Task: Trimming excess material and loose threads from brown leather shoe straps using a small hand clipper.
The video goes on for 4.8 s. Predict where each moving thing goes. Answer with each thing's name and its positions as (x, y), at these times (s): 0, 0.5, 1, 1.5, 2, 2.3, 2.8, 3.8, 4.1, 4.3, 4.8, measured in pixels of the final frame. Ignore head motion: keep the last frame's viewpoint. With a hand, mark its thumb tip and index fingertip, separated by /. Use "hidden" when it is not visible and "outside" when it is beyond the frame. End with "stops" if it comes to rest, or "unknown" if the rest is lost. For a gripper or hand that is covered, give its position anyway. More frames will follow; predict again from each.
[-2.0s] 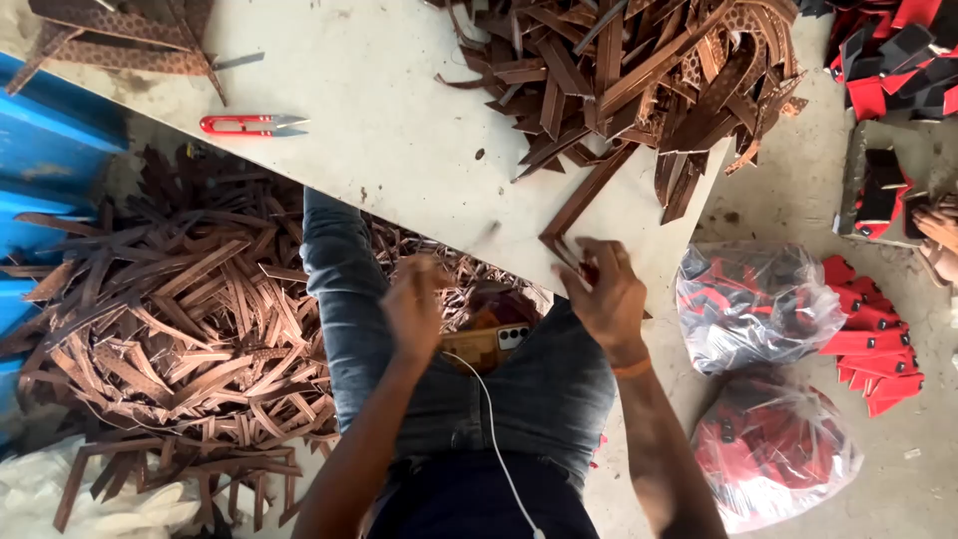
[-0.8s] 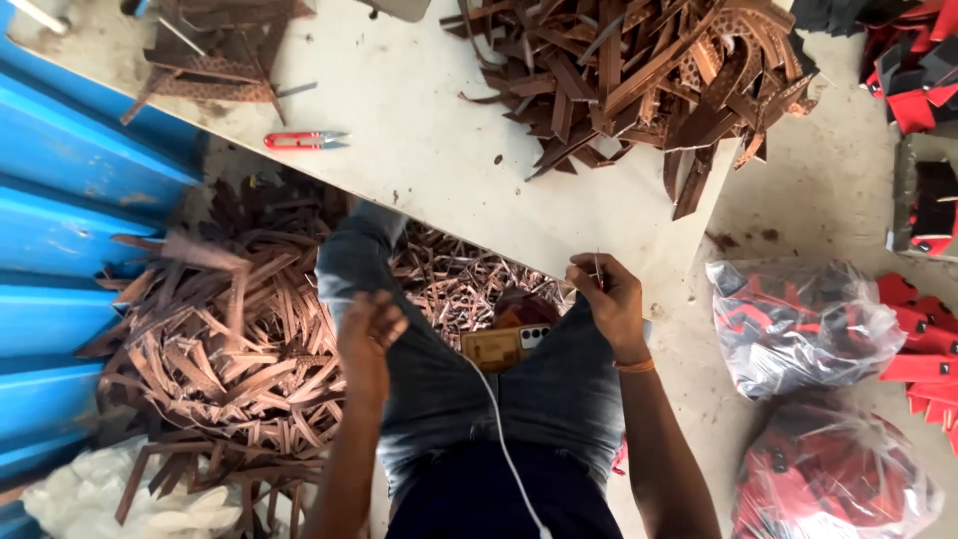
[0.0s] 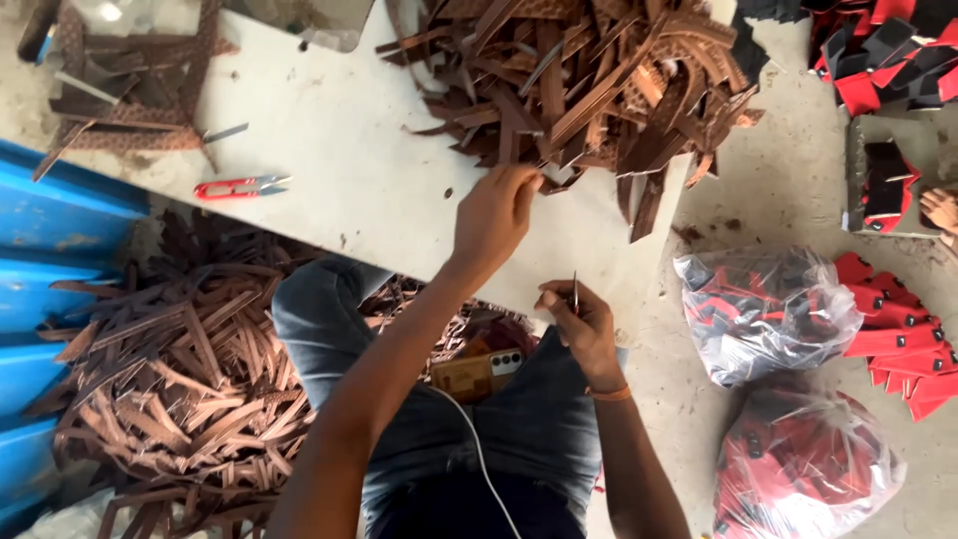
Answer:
small hand clipper: (576, 296) (591, 295) (587, 296) (573, 301) (565, 300) (560, 304) (554, 309) (549, 274) (570, 276) (575, 274) (563, 294)
brown leather strap: hidden hidden (492, 235) (479, 242) (524, 241) (513, 247) (520, 270) (522, 248) (527, 255) stops
left hand: (535, 181)/(533, 173) (648, 46)/(619, 38) (485, 268)/(480, 265) (493, 251)/(463, 242) (522, 262)/(512, 255) (512, 269)/(502, 239) (510, 299)/(513, 267) (517, 284)/(516, 266) (519, 289)/(518, 273) (520, 292)/(517, 276) (524, 293)/(520, 269)
right hand: (550, 295)/(543, 290) (564, 291)/(554, 290) (560, 294)/(551, 294) (547, 294)/(545, 287) (554, 298)/(560, 273) (565, 309)/(555, 281) (559, 307)/(549, 290) (530, 265)/(553, 267) (546, 271)/(552, 276) (546, 272)/(544, 277) (533, 289)/(532, 280)

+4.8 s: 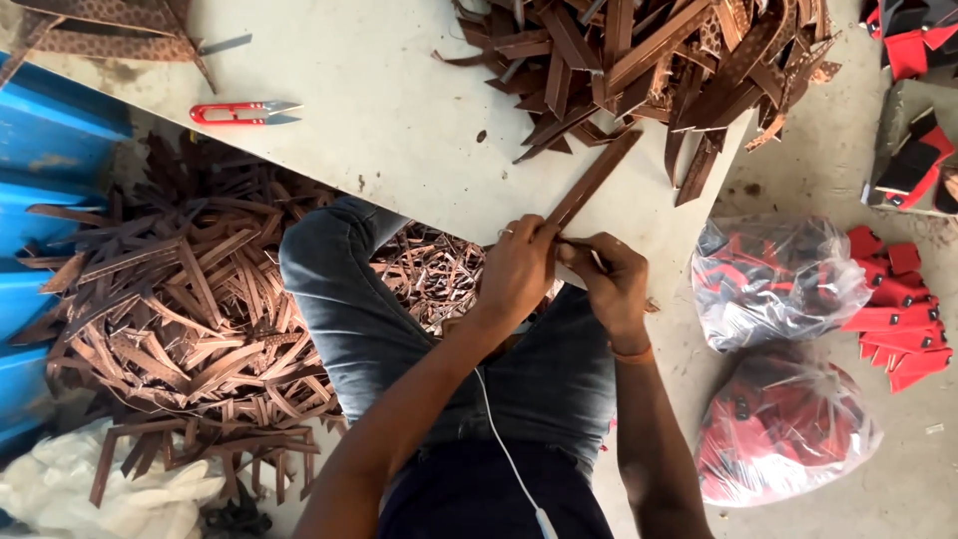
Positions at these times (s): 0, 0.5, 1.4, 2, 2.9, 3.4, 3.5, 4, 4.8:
small hand clipper: (599, 260) (583, 262) (575, 257) (580, 254) (579, 255) (572, 254) (575, 251) (578, 256) (563, 246)
left hand: (552, 254)/(550, 228) (542, 239)/(541, 234) (542, 251)/(545, 241) (546, 257)/(550, 243) (537, 243)/(540, 236) (530, 229)/(537, 234) stops
right hand: (566, 252)/(566, 242) (572, 258)/(576, 247) (563, 246)/(568, 245) (565, 244)/(572, 242) (575, 247)/(573, 241) (569, 256)/(580, 258) (569, 253)/(587, 252) (570, 250)/(583, 252) (552, 246)/(573, 243)

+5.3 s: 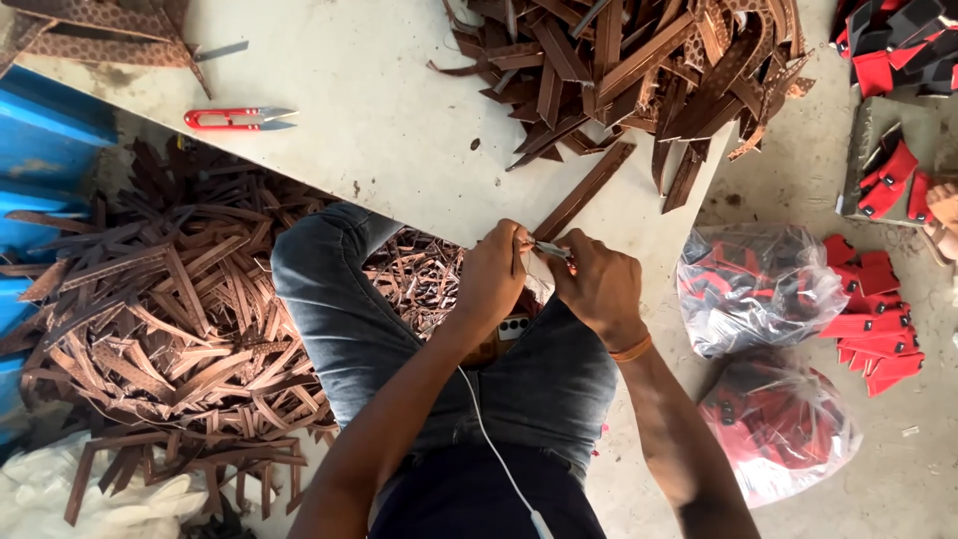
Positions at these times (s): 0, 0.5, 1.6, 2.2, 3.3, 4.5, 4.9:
small hand clipper: (555, 252) (552, 247) (547, 252) (548, 248) (511, 318) (635, 280) (626, 267)
brown leather strap: (549, 228) (549, 224) (544, 226) (548, 225) (429, 274) hidden hidden
brown leather strap: hidden hidden hidden hidden hidden outside (538, 193)
left hand: (520, 242)/(518, 234) (514, 223)/(516, 235) (510, 231)/(512, 237) (503, 221)/(509, 234) (431, 289)/(439, 293) (780, 12)/outside (532, 206)/(526, 200)
right hand: (548, 251)/(562, 247) (544, 248)/(561, 241) (543, 251)/(556, 247) (538, 249)/(556, 244) (516, 325)/(510, 294) (611, 269)/(605, 270) (598, 258)/(591, 263)

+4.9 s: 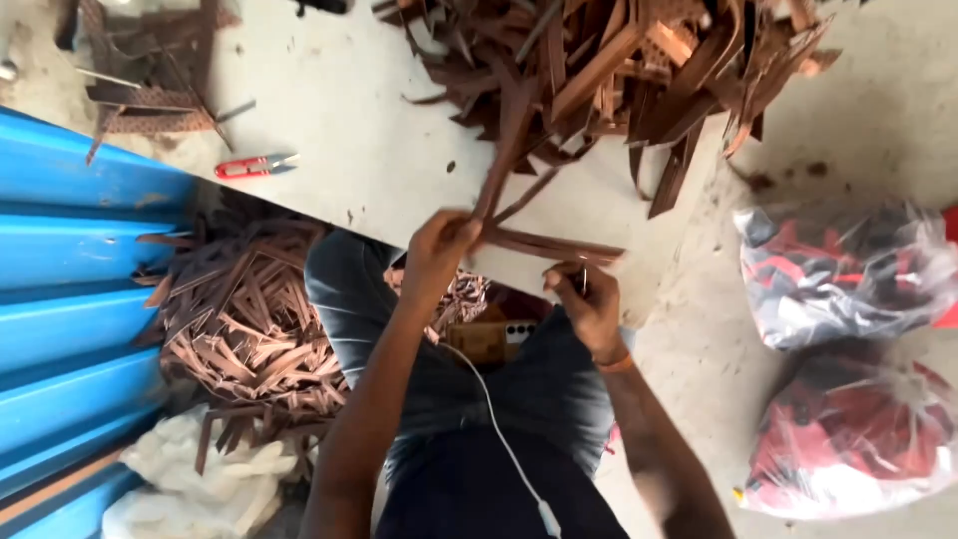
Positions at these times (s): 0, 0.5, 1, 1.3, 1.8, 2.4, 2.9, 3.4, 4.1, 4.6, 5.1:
small hand clipper: (584, 281) (558, 307) (535, 278) (510, 242) (519, 265) (503, 261) (498, 254) stops
brown leather strap: (488, 213) (492, 253) (487, 219) (485, 215) (502, 227) (494, 223) stops
left hand: (478, 227)/(480, 218) (474, 262)/(476, 248) (474, 241)/(468, 226) (484, 249)/(479, 232) (500, 272)/(498, 245) (484, 245)/(487, 240) (488, 252)/(490, 241) (487, 236)/(488, 243) (480, 243)/(486, 241) (483, 256)/(486, 243) (493, 265)/(488, 247)
right hand: (553, 274)/(550, 277) (544, 302)/(554, 292) (530, 273)/(534, 255) (507, 245)/(509, 222) (499, 260)/(506, 253) (497, 266)/(504, 245) (497, 261)/(497, 245) stops

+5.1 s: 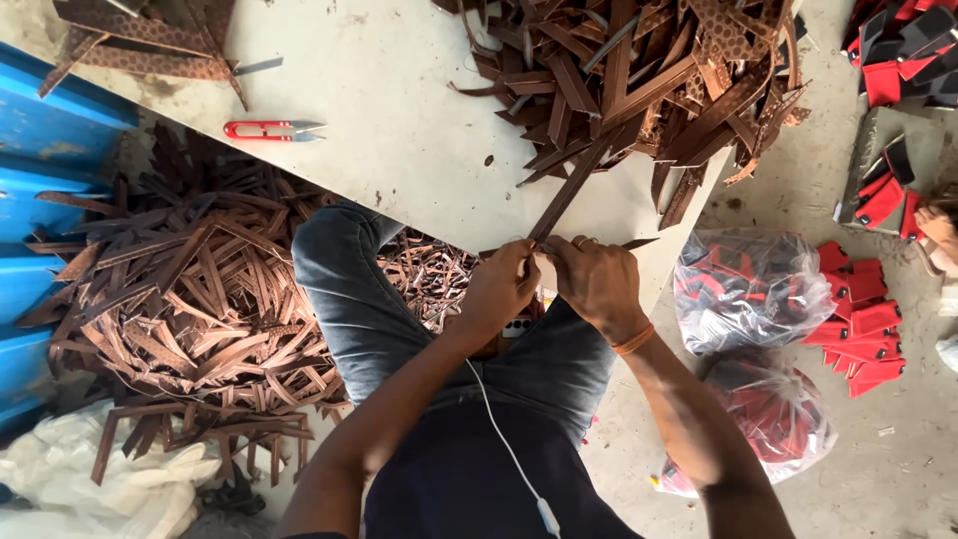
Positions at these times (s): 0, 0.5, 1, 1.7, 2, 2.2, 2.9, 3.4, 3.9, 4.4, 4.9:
left hand: (536, 265)/(529, 247) (522, 251)/(522, 244) (522, 245)/(520, 242) (521, 258)/(521, 243) (517, 251)/(513, 244) (522, 260)/(517, 243) (517, 252)/(515, 242) (513, 249)/(515, 251) (504, 247)/(503, 254) (497, 250)/(494, 258) (490, 247)/(492, 258)
right hand: (548, 256)/(548, 242) (550, 258)/(570, 257) (551, 255)/(571, 251) (549, 251)/(566, 251) (544, 256)/(567, 253) (546, 253)/(555, 243) (544, 252)/(556, 243) (543, 249)/(562, 246) (537, 247)/(552, 243) stops

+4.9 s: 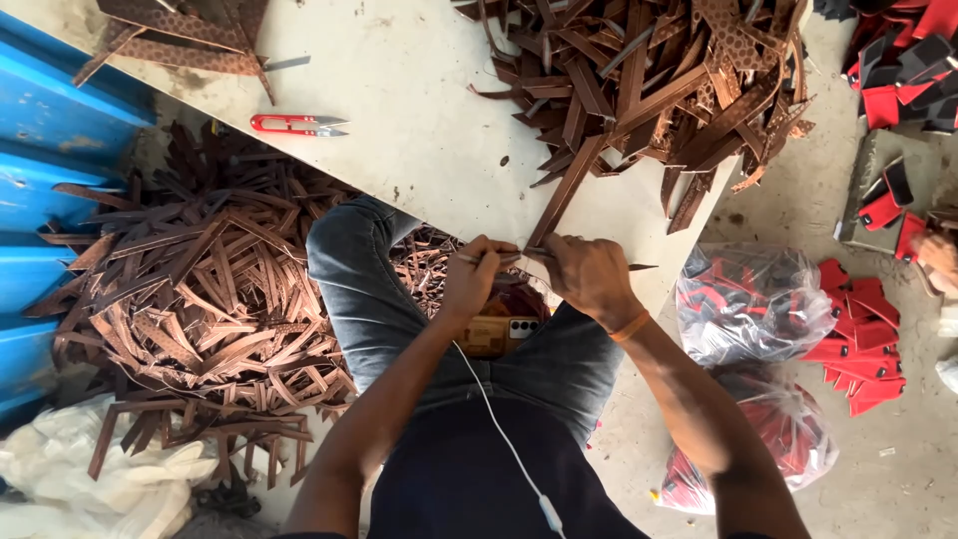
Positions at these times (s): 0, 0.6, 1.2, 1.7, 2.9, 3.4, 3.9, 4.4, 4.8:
small hand clipper: (539, 255) (519, 309) (703, 25) (561, 280) (617, 283) (590, 255) (592, 268) (574, 259) (563, 257)
brown leather strap: (543, 231) (493, 263) hidden hidden hidden hidden hidden hidden hidden
brown leather strap: hidden hidden hidden (499, 230) (555, 214) (558, 225) (564, 236) (566, 229) (558, 228)
left hand: (496, 252)/(498, 263) (472, 267)/(488, 276) (383, 264)/(396, 261) (471, 231)/(511, 243) (554, 263)/(569, 240) (548, 258)/(549, 241) (546, 256)/(546, 247) (550, 246)/(548, 245) (540, 260)/(543, 244)
right hand: (543, 252)/(553, 253) (523, 317)/(513, 297) (704, 29)/outside (557, 276)/(565, 255) (612, 272)/(617, 255) (595, 263)/(594, 247) (575, 263)/(567, 253) (580, 262)/(581, 249) (566, 259)/(567, 249)

